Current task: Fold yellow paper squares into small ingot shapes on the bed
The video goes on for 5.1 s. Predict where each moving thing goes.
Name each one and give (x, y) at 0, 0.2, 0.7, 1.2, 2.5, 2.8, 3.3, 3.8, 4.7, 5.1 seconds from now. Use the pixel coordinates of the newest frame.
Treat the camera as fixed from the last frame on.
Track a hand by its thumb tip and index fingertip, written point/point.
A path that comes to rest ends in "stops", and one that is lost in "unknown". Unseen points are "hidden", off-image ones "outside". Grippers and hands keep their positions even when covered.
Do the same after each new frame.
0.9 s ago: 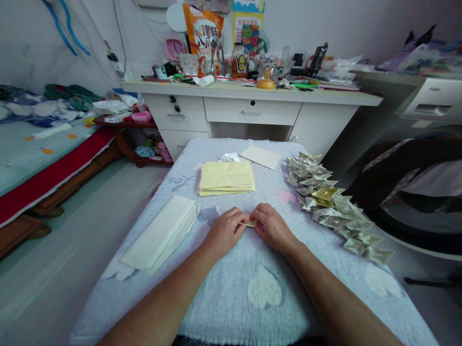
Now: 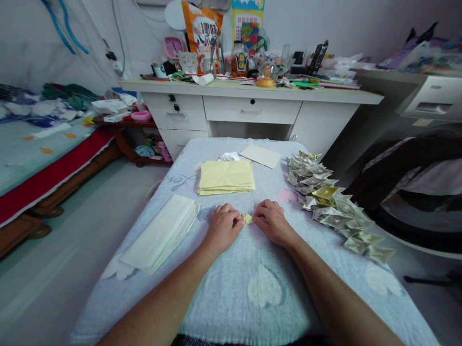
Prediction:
left hand: (243, 220)/(241, 224) (242, 221)/(240, 225) (241, 222)/(238, 225) (243, 221)/(238, 225) (240, 222)/(238, 220) (238, 221)/(238, 221) (239, 224)/(241, 223) (245, 217)/(244, 221) (248, 220)/(246, 218) (247, 218)/(248, 217)
right hand: (254, 217)/(255, 220) (253, 218)/(255, 220) (253, 218)/(255, 218) (248, 218)/(254, 218) (250, 218)/(256, 217) (254, 218)/(257, 216) (247, 226)/(251, 215) (250, 217)/(251, 221) (244, 228)/(249, 223) (245, 225)/(251, 221)

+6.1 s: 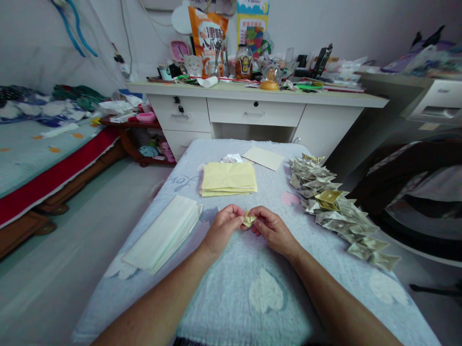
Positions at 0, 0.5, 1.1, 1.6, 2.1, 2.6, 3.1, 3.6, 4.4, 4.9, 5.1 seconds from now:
left hand: (247, 218)/(243, 218) (252, 223)/(244, 212) (252, 223)/(251, 224) (250, 221)/(251, 221) (252, 222)/(251, 225) (251, 220)/(249, 223) (245, 220)/(246, 223) (248, 229)/(250, 226) (248, 226)/(249, 230) (246, 224)/(247, 229) (245, 225)/(245, 228)
right hand: (252, 221)/(249, 220) (250, 220)/(251, 222) (251, 222)/(251, 227) (250, 224)/(251, 230) (248, 226)/(252, 234) (249, 225)/(252, 233) (256, 229)/(251, 224) (255, 228)/(249, 225) (252, 226)/(251, 227) stops

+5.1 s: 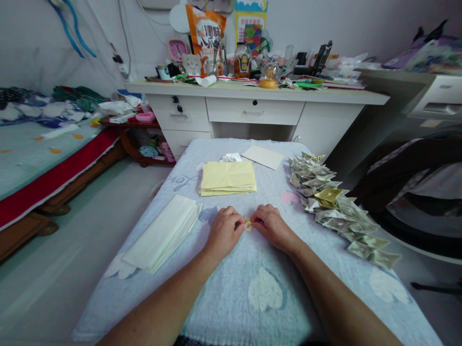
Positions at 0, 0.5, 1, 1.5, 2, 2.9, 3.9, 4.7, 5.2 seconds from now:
left hand: (245, 224)/(245, 227) (244, 223)/(245, 227) (241, 222)/(241, 225) (238, 222)/(238, 224) (244, 221)/(240, 222) (244, 220)/(240, 217) (243, 222)/(244, 218) (250, 223)/(251, 220) (248, 215)/(243, 216)

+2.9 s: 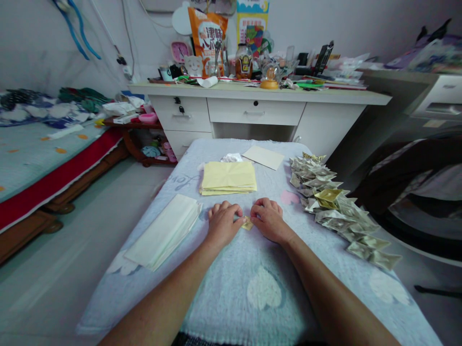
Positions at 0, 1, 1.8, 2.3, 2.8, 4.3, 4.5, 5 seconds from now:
small folded yellow paper ingot: (247, 224) (246, 224) (249, 222) (250, 215) (251, 216) (249, 224) stops
left hand: (244, 220)/(241, 217) (244, 221)/(245, 217) (250, 222)/(251, 219) (248, 215)/(243, 215) (250, 217)/(248, 213) (245, 225)/(248, 227) (245, 225)/(248, 229) (244, 224)/(244, 228)

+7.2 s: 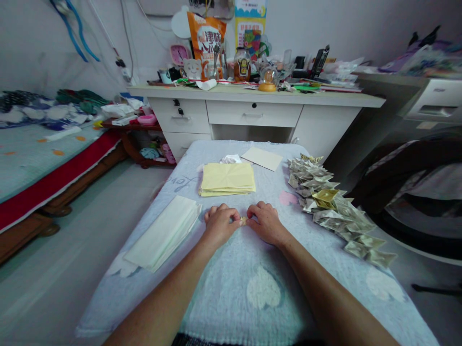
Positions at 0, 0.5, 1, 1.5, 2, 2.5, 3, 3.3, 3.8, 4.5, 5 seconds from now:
small folded yellow paper ingot: (243, 221) (244, 221) (243, 221) (245, 220) (244, 221) (247, 222) (246, 214) (246, 210) (251, 216) (245, 217) (245, 218)
left hand: (241, 222)/(238, 223) (241, 222)/(238, 222) (242, 222)/(238, 223) (242, 223)/(240, 217) (240, 225)/(244, 218) (242, 224)/(247, 218) (237, 213)/(239, 214) (236, 208)/(235, 210) (241, 213)/(241, 215) (245, 219)/(244, 221) (246, 219)/(243, 218)
right hand: (248, 219)/(248, 218) (251, 219)/(248, 217) (245, 220)/(248, 217) (252, 223)/(247, 215) (250, 218)/(248, 217) (253, 219)/(251, 221) (255, 213)/(257, 215) (258, 210)/(262, 212) (249, 220)/(246, 214) (247, 220)/(247, 222) (250, 217)/(252, 224)

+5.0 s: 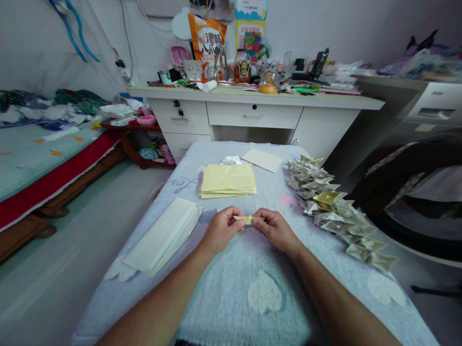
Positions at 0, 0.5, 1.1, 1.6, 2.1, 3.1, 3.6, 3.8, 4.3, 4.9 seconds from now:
small folded yellow paper ingot: (246, 220) (247, 223) (247, 222) (245, 222) (250, 221) (248, 229) (248, 230) (249, 230) (251, 229) (249, 220)
left hand: (246, 221)/(244, 220) (247, 222)/(246, 229) (244, 219)/(244, 228) (241, 211)/(245, 218) (249, 226)/(250, 219) (248, 224)/(250, 227) (247, 224)/(249, 226) (247, 226)/(249, 226) (251, 225)/(251, 226) (251, 223)/(247, 221)
right hand: (251, 219)/(252, 227) (251, 221)/(255, 230) (253, 220)/(256, 227) (254, 220)/(257, 226) (252, 221)/(253, 216) (250, 226)/(251, 228) (251, 226)/(252, 230) (252, 226)/(253, 230) (249, 225)/(254, 228) (253, 225)/(254, 218)

